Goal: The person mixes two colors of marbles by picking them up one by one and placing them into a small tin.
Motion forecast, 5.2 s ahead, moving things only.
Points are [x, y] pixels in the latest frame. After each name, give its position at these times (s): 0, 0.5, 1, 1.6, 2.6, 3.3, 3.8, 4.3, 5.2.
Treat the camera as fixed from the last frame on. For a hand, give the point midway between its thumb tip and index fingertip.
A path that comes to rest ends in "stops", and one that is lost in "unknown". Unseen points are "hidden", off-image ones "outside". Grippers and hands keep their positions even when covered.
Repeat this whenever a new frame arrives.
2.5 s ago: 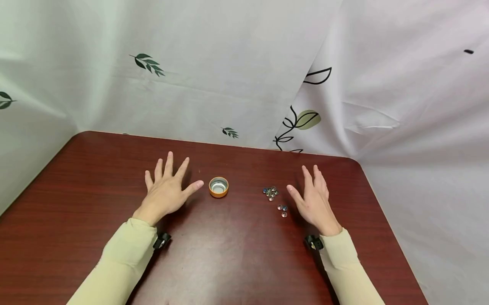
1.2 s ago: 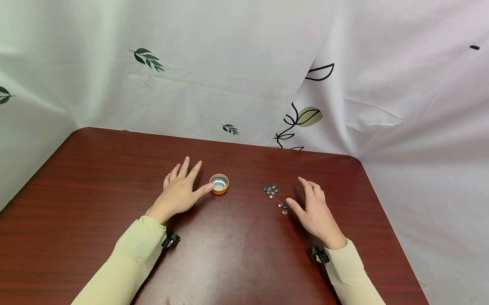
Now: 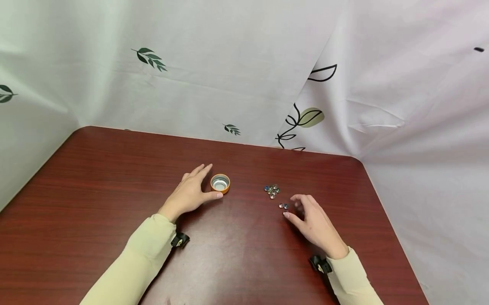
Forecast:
clear glass marble: [286, 213] [286, 213] [286, 213] [286, 213] [285, 214] [285, 214] [285, 215] [285, 215] [277, 204]
left hand: [211, 180] [214, 182] [216, 183] [218, 183] stops
right hand: [286, 210] [283, 215] [283, 217] [284, 218] [284, 219] [283, 220] [283, 220] [283, 221] [275, 209]

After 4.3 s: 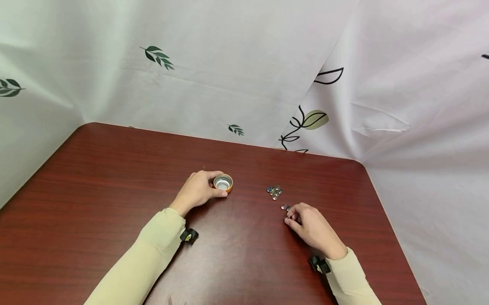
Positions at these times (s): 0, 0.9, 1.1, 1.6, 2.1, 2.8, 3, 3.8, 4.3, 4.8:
clear glass marble: [287, 217] [280, 205] [277, 203] [272, 197] [265, 194] [255, 189] [252, 187] [240, 184] [235, 182] [231, 182]
right hand: [286, 223] [278, 210] [274, 206] [269, 202] [263, 197] [252, 192] [248, 191] [236, 187] [229, 185] [226, 184]

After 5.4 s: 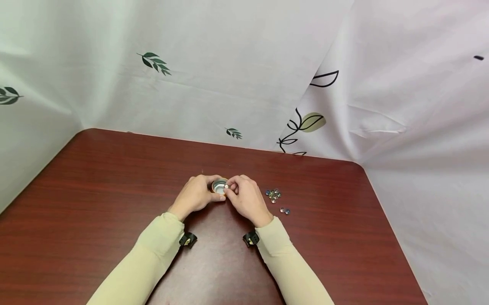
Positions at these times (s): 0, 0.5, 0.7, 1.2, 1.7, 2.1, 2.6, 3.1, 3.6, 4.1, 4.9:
right hand: [221, 189] [222, 189] [221, 189] [221, 189] [222, 189] [221, 189] [223, 187] [225, 185] [225, 185] [225, 186] [235, 187]

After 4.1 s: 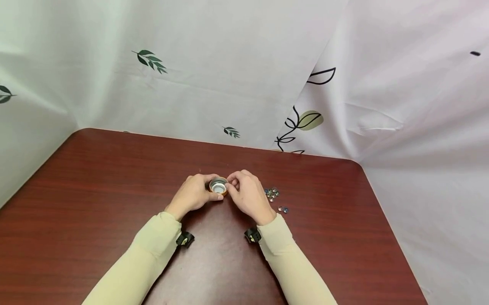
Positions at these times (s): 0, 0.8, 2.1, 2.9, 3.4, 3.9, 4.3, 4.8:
right hand: [223, 184] [233, 186] [256, 194] [268, 197] [274, 200] [280, 203] [281, 205] [282, 207]

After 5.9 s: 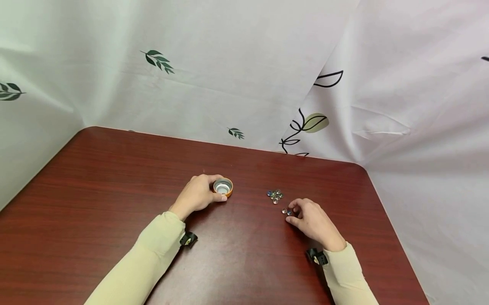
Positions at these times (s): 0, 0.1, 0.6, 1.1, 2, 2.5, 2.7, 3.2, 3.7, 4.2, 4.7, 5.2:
blue glass marble: [290, 213] [290, 213] [290, 213] [290, 212] [290, 212] [290, 212] [290, 212] [291, 210] [291, 209] [290, 206] [286, 202] [281, 199]
right hand: [286, 215] [286, 216] [286, 216] [287, 216] [288, 216] [288, 216] [288, 216] [288, 215] [289, 213] [288, 210] [283, 208] [278, 204]

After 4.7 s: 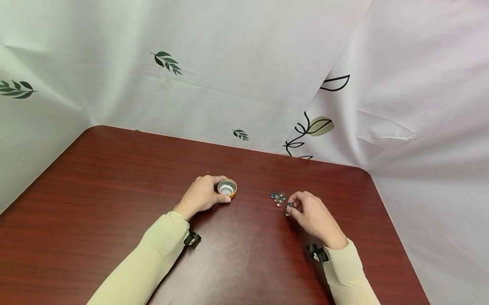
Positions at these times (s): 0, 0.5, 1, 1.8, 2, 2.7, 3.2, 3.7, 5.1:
blue glass marble: [290, 205] [285, 202] [279, 199] [269, 197] [267, 196] [255, 192] [249, 190] [243, 189] [233, 187]
right hand: [287, 210] [282, 207] [276, 204] [265, 201] [263, 200] [251, 196] [244, 194] [238, 193] [227, 190]

